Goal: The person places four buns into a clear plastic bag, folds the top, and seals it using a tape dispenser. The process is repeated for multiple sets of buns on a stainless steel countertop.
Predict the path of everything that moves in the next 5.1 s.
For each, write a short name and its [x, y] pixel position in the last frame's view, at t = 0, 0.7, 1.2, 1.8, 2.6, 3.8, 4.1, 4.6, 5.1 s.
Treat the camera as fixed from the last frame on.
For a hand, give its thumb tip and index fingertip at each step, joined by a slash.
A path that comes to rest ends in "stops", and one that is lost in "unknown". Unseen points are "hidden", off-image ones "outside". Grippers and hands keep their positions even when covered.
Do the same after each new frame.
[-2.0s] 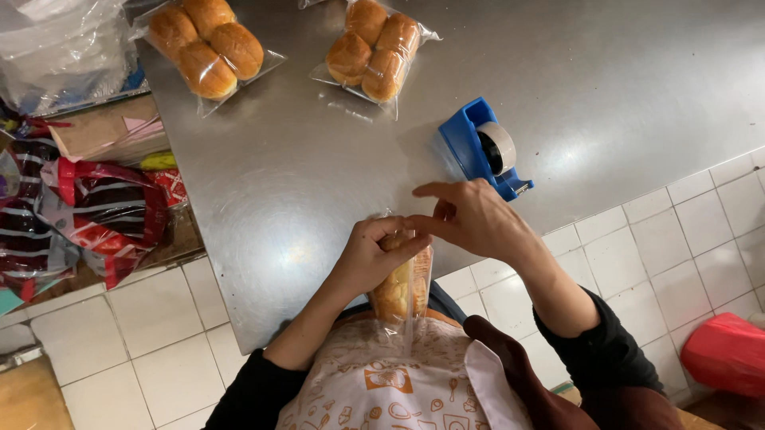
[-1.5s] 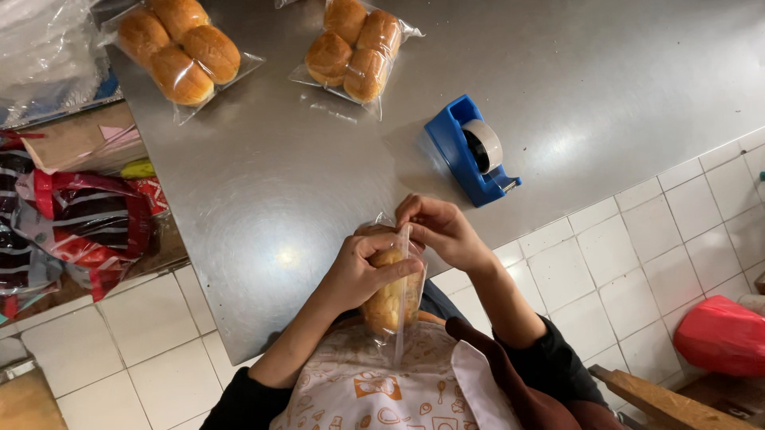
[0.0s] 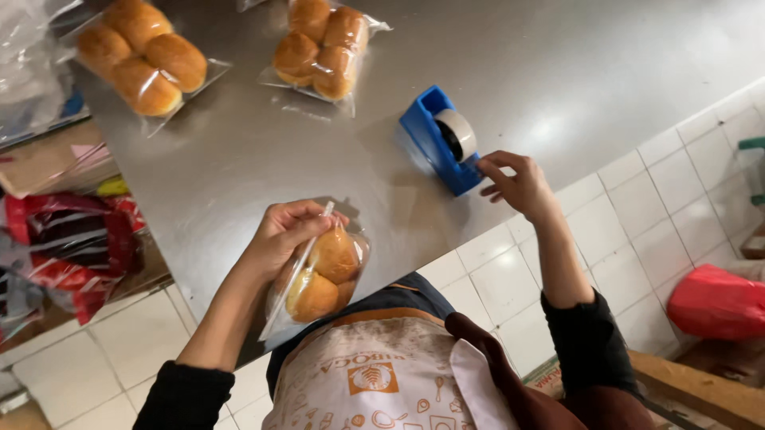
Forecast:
clear bag of four buns: [320, 275] [351, 267] [347, 278] [353, 285] [273, 241] [273, 241] hidden hidden hidden
clear bag of four buns: hidden hidden hidden hidden hidden [262, 152] [259, 229] [264, 238] [260, 240]
left hand: [332, 219]/[334, 221] [370, 263]/[359, 220] [366, 271]/[356, 239] [372, 280]/[364, 246] [218, 217]/[163, 172] [261, 204]/[234, 126] [281, 262]/[247, 198] [291, 290]/[255, 208] [288, 281]/[247, 208]
right hand: [479, 165]/[476, 168] [426, 197]/[426, 188] [384, 218]/[388, 215] [381, 233]/[376, 240] [335, 175]/[328, 138] [216, 68]/[195, 37] [363, 180]/[360, 166] [339, 229]/[318, 223] [298, 271]/[266, 252]

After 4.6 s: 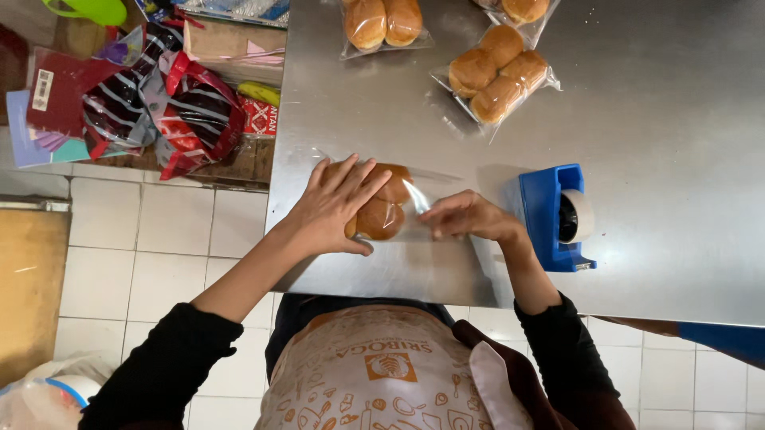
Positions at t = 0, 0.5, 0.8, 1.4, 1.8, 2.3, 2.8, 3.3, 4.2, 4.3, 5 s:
clear bag of four buns: [375, 202] [374, 201] [376, 190] [412, 250] [437, 169] [413, 150] [411, 148] [415, 162] [415, 164] stops
left hand: [369, 257]/[388, 175] [370, 248]/[383, 171] [377, 234]/[375, 154] [374, 182]/[375, 178] [383, 144]/[387, 141] [364, 226]/[366, 219] [360, 215]/[349, 220] [357, 226]/[344, 225] [363, 225]/[354, 218] [359, 229]/[360, 228] [361, 218]/[357, 217]
right hand: [437, 233]/[425, 217] [388, 246]/[375, 214] [445, 210]/[422, 200] [478, 194]/[469, 194] [527, 163]/[522, 156] [442, 232]/[444, 220] [445, 227]/[453, 233] [437, 240]/[447, 241] [430, 236]/[435, 236] [433, 239]/[430, 237] [434, 233]/[438, 236]

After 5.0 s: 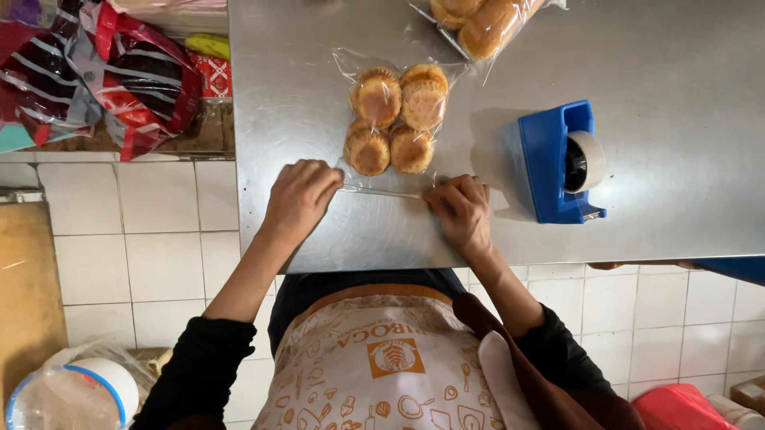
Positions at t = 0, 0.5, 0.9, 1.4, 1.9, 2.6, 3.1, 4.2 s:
clear bag of four buns: [394, 122] [392, 104] [398, 134] [392, 152] [387, 151] [411, 215] [419, 222] [439, 223]
left hand: [341, 185]/[337, 184] [334, 171]/[338, 178] [340, 196]/[344, 188] [341, 209]/[343, 210] [332, 192]/[331, 179] [357, 215]/[367, 199] [367, 213]/[364, 209] [383, 220]/[372, 218]
right hand: [425, 194]/[430, 196] [441, 183]/[439, 183] [449, 209]/[449, 206] [448, 216]/[446, 217] [457, 188]/[458, 188] [488, 214]/[483, 211] [489, 227]/[496, 226] [503, 256]/[502, 257]

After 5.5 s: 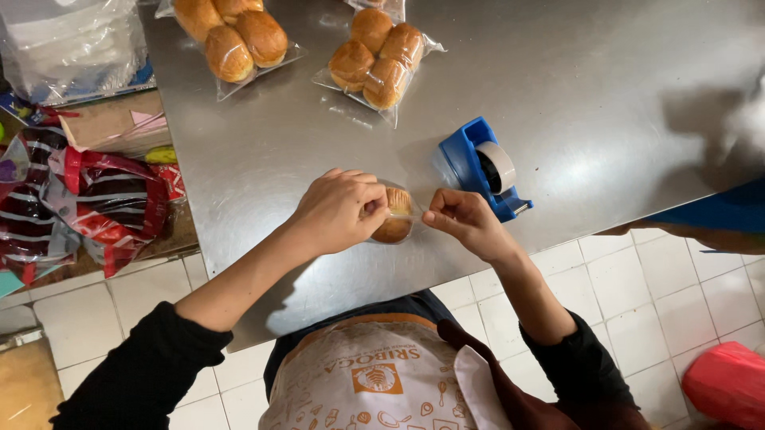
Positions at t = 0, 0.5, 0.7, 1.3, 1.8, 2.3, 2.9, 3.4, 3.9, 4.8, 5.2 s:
clear bag of four buns: [377, 214] [388, 209] [388, 209] [382, 210] [384, 209] [393, 207] [400, 204] [395, 210] [399, 212] [407, 219] [405, 221]
left hand: [383, 206]/[368, 221] [388, 204]/[374, 214] [388, 205]/[374, 214] [389, 206]/[377, 212] [391, 202]/[376, 210] [373, 196]/[362, 200] [375, 196]/[368, 201] [374, 199]/[367, 201] [384, 197]/[363, 194] [365, 191]/[367, 178] [367, 188]/[369, 177]
right hand: [425, 217]/[433, 227] [529, 201]/[528, 205] [522, 221]/[516, 227] [414, 204]/[402, 146] [428, 205]/[435, 215] [461, 208]/[462, 221] [527, 217]/[524, 221] [386, 213]/[375, 137] [456, 200]/[458, 225] [536, 206]/[535, 207] [521, 186]/[522, 178]

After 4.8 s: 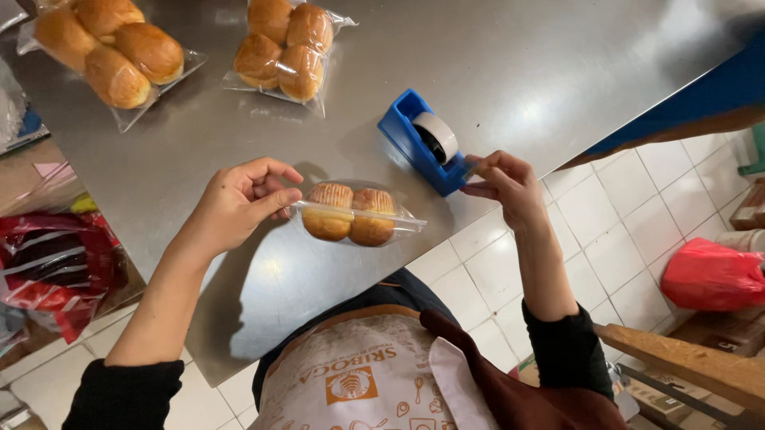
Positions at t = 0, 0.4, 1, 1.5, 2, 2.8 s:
clear bag of four buns: [349, 214] [346, 217] [303, 246] [298, 259] [335, 275] [358, 287]
blue tape dispenser: [426, 141] [426, 141] [426, 141] [421, 147] [444, 142] [431, 144]
left hand: [297, 196]/[297, 181] [297, 192]/[298, 180] [301, 179]/[298, 156] [296, 181]/[324, 206] [345, 228]/[350, 206] [391, 255]/[383, 244]
right hand: [477, 167]/[476, 169] [456, 152]/[454, 144] [372, 197]/[362, 179] [472, 169]/[468, 174] [478, 192]/[475, 200] [393, 236]/[386, 161]

